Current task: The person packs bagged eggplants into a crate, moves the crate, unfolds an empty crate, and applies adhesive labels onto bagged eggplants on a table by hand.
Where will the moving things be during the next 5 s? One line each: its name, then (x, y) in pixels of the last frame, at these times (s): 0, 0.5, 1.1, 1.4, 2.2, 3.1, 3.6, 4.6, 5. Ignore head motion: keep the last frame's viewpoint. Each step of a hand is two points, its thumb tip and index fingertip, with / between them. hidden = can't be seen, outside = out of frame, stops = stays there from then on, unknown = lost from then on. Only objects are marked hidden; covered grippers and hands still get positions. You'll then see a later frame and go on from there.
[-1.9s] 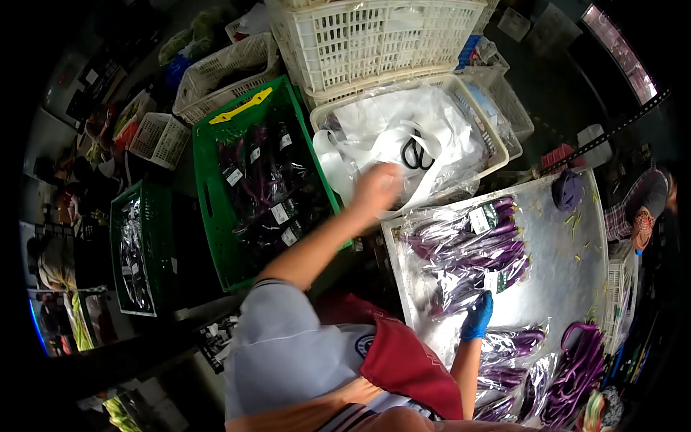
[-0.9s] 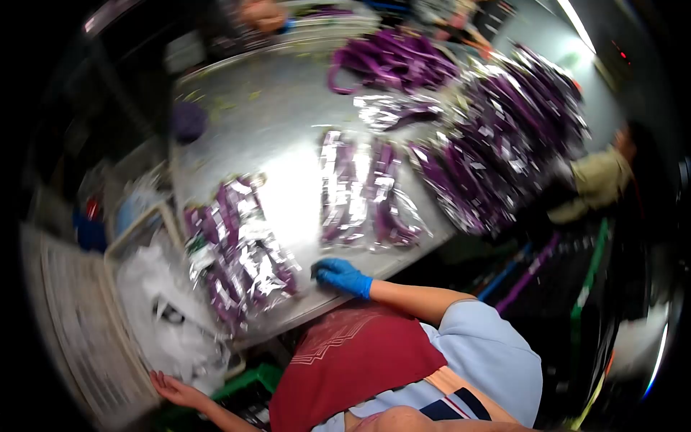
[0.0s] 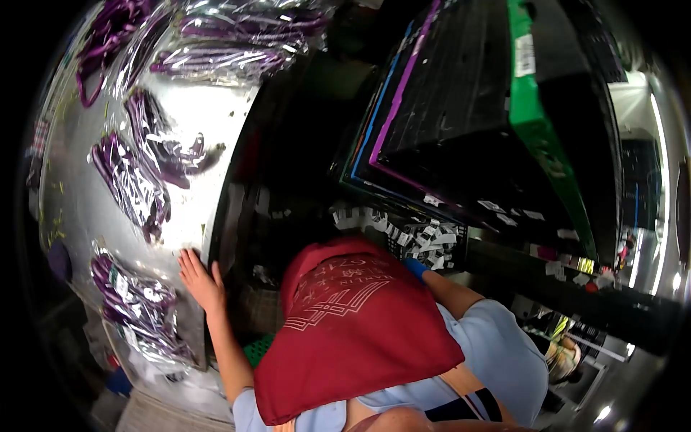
strip of adhesive labels: (373, 219) (373, 219) (373, 219) (368, 229) (275, 200) (234, 171) (221, 177) (256, 287) (234, 290)
green and white label: hidden hidden hidden hidden hidden (228, 284) (202, 265) (228, 340) (226, 328)
left hand: (209, 262)/(187, 249) (210, 266)/(190, 249) (202, 268)/(186, 271) (205, 272)/(184, 277) (235, 279)/(213, 258) (242, 284)/(243, 265) (214, 276)/(216, 265) (216, 360)/(217, 354) (226, 332)/(227, 324)
right hand: (399, 268)/(399, 269) (391, 246)/(393, 248) (376, 234)/(377, 231) (380, 241)/(383, 241) (249, 223)/(234, 212) (158, 5)/(128, 13) (157, 27)/(141, 31) (281, 199)/(270, 192) (280, 203)/(276, 191)

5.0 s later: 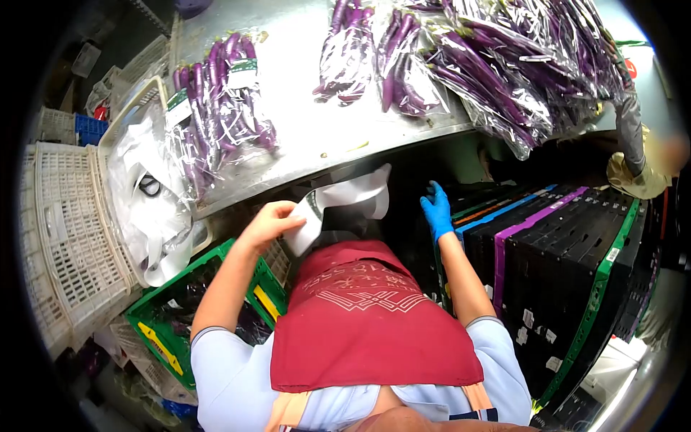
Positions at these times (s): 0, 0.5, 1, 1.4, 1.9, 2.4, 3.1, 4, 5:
strip of adhesive labels: (324, 203) (331, 219) (329, 210) (350, 173) (333, 193) (342, 193) (345, 195) (327, 205) (332, 159)
bag of eggplants: (347, 52) (347, 52) (343, 44) (328, 59) (324, 71) (324, 71) (324, 71) (305, 71) (227, 100)
green and white label: (306, 219) (329, 226) (329, 210) (348, 167) (330, 180) (341, 153) (320, 56) (302, 40) (215, 71)
left hand: (304, 222)/(307, 217) (311, 241)/(321, 232) (317, 213)/(327, 202) (336, 183)/(343, 166) (326, 196)/(330, 188) (329, 207)/(334, 200) (335, 197)/(340, 189) (311, 218)/(312, 200) (317, 151)/(322, 140)
right hand: (420, 197)/(423, 187) (361, 187)/(358, 176) (309, 100)/(315, 76) (335, 133)/(323, 111) (336, 191)/(334, 174) (343, 140)/(337, 137) (328, 71)/(328, 65) (319, 49)/(307, 48) (325, 128)/(304, 115)

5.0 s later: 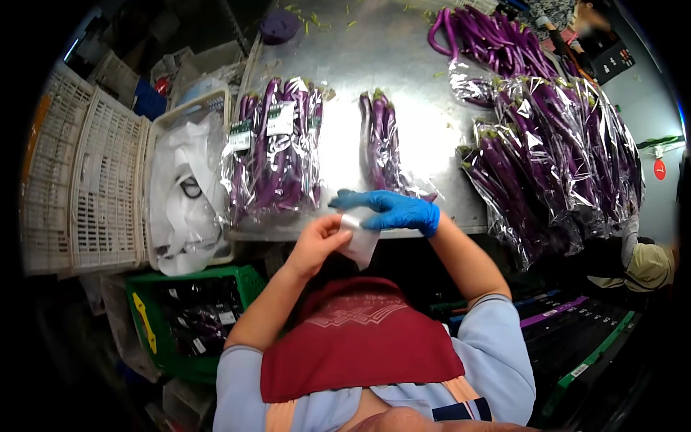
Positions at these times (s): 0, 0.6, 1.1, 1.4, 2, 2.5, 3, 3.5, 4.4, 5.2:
strip of adhesive labels: (360, 238) (452, 246) (428, 275) (401, 271) (413, 280) (405, 291) (386, 284) (364, 294) (374, 276) (375, 270)
green and white label: hidden hidden (386, 283) (383, 283) (398, 286) (413, 290) (382, 290) (365, 281) (399, 199) (384, 138)
left hand: (349, 235)/(356, 225) (372, 288)/(381, 282) (372, 289)/(378, 286) (369, 288)/(374, 285) (413, 275)/(419, 269) (396, 294)/(401, 285) (361, 301)/(363, 299) (363, 294)/(365, 293) (359, 295)/(362, 291) (365, 280)/(368, 278)
right hand: (361, 220)/(347, 199) (536, 189)/(531, 165) (495, 245)/(490, 226) (445, 270)/(439, 260) (402, 291)/(402, 277) (441, 299)/(441, 286) (411, 264)/(404, 253) (370, 297)/(374, 290) (413, 184)/(409, 184) (391, 163)/(397, 159)

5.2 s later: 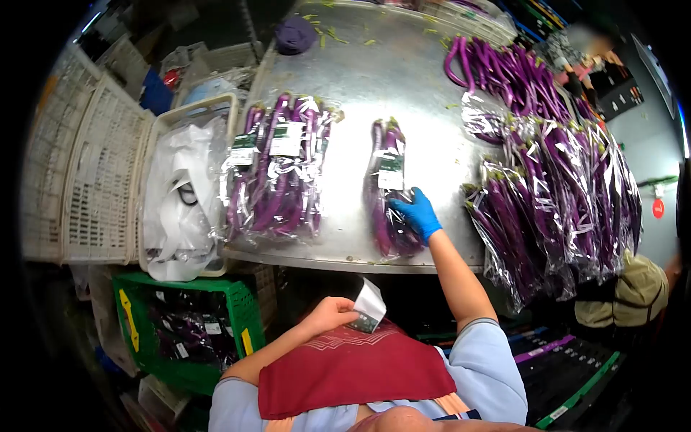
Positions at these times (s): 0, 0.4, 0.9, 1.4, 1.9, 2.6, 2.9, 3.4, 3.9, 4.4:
strip of adhesive labels: (368, 306) (354, 317) (349, 317) (374, 324) (379, 304) (394, 322) (374, 331) (376, 332) (387, 314) (384, 312)
bag of eggplants: (391, 189) (362, 186) (284, 163) (289, 165) stops
bag of eggplants: hidden hidden hidden (584, 189) (383, 184) (274, 157) stops
green and white label: (391, 172) (365, 159) (282, 147) stops
green and white label: hidden hidden hidden hidden (377, 310) (401, 313) (374, 314) (370, 313) (421, 227) (386, 174)
left hand: (358, 315)/(360, 312) (345, 321)/(348, 316) (337, 326)/(337, 319) (364, 322)/(366, 318) (368, 297)/(376, 282) (377, 328)/(382, 325) (373, 329)/(378, 326) (371, 325)/(375, 323) (374, 321)/(377, 320) (375, 314)/(377, 312)
right hand: (395, 199)/(402, 194) (372, 194)/(366, 188) (265, 184)/(274, 166) (578, 197)/(586, 198) (398, 215)/(411, 202) (410, 284)/(408, 272) (379, 328)/(385, 322) (380, 319)/(381, 312) (435, 207)/(431, 208) (397, 193)/(396, 187)

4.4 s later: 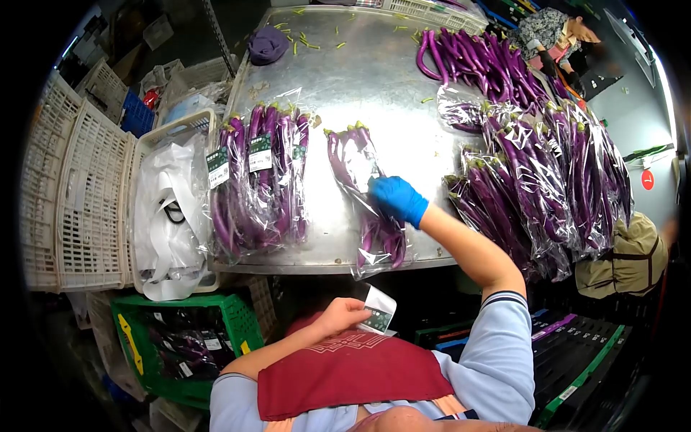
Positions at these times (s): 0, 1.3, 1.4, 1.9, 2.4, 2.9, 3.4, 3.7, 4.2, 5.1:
strip of adhesive labels: (378, 310) (366, 323) (373, 325) (385, 328) (371, 319) (400, 326) (379, 331) (383, 321) (382, 321) (376, 313)
bag of eggplants: hidden hidden hidden (523, 168) (361, 187) (367, 194) (367, 194) (367, 194) (367, 194) (335, 160)
green and white label: (365, 173) (251, 135) stops
green and white label: hidden hidden hidden hidden (370, 327) (403, 322) (375, 318) (393, 301) (387, 126) (334, 125)
left hand: (368, 313)/(370, 311) (357, 326)/(359, 326) (365, 326)/(366, 328) (377, 328)/(379, 328) (364, 316)/(370, 313) (378, 337)/(383, 333) (376, 327)/(382, 320) (373, 327)/(378, 324) (375, 323)/(378, 321) (372, 321)/(372, 319)
right hand: (378, 190)/(376, 185) (373, 225)/(371, 212) (442, 215)/(449, 205) (537, 181)/(547, 178) (369, 242)/(376, 218) (411, 297)/(411, 287) (382, 321)/(385, 314) (400, 292)/(398, 284) (385, 135)/(386, 133) (344, 162)/(331, 153)

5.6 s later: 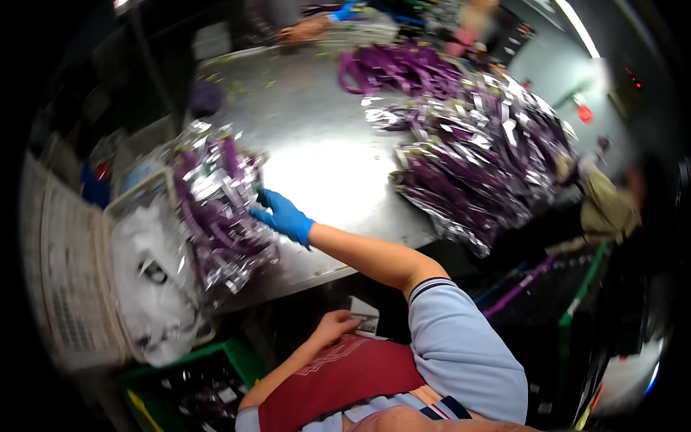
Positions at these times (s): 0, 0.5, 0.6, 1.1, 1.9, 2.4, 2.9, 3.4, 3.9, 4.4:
strip of adhesive labels: (364, 316) (377, 317) (376, 316) (378, 305) (367, 307) (368, 303) (373, 295) (376, 322) (372, 319) (366, 306)
bag of eggplants: hidden (462, 145) (464, 141) (353, 175) (341, 199) (339, 199) (334, 205) (331, 206) stops
green and white label: (238, 166) (203, 181) stops
left hand: (358, 321)/(357, 321) (370, 319)/(371, 319) (371, 317)/(371, 318) (372, 309)/(375, 306) (361, 308)/(365, 304) (361, 300)/(362, 293) (367, 288)/(366, 282) (373, 323)/(373, 321) (369, 317)/(367, 318) (359, 306)/(362, 304)
right hand: (257, 213)/(259, 196) (468, 176)/(472, 169) (468, 171)/(473, 161) (360, 164)/(356, 166) (345, 204)/(344, 190) (385, 188)/(390, 198) (377, 214)/(375, 206) (333, 252)/(337, 251) (334, 226)/(332, 223) (336, 237)/(329, 222)

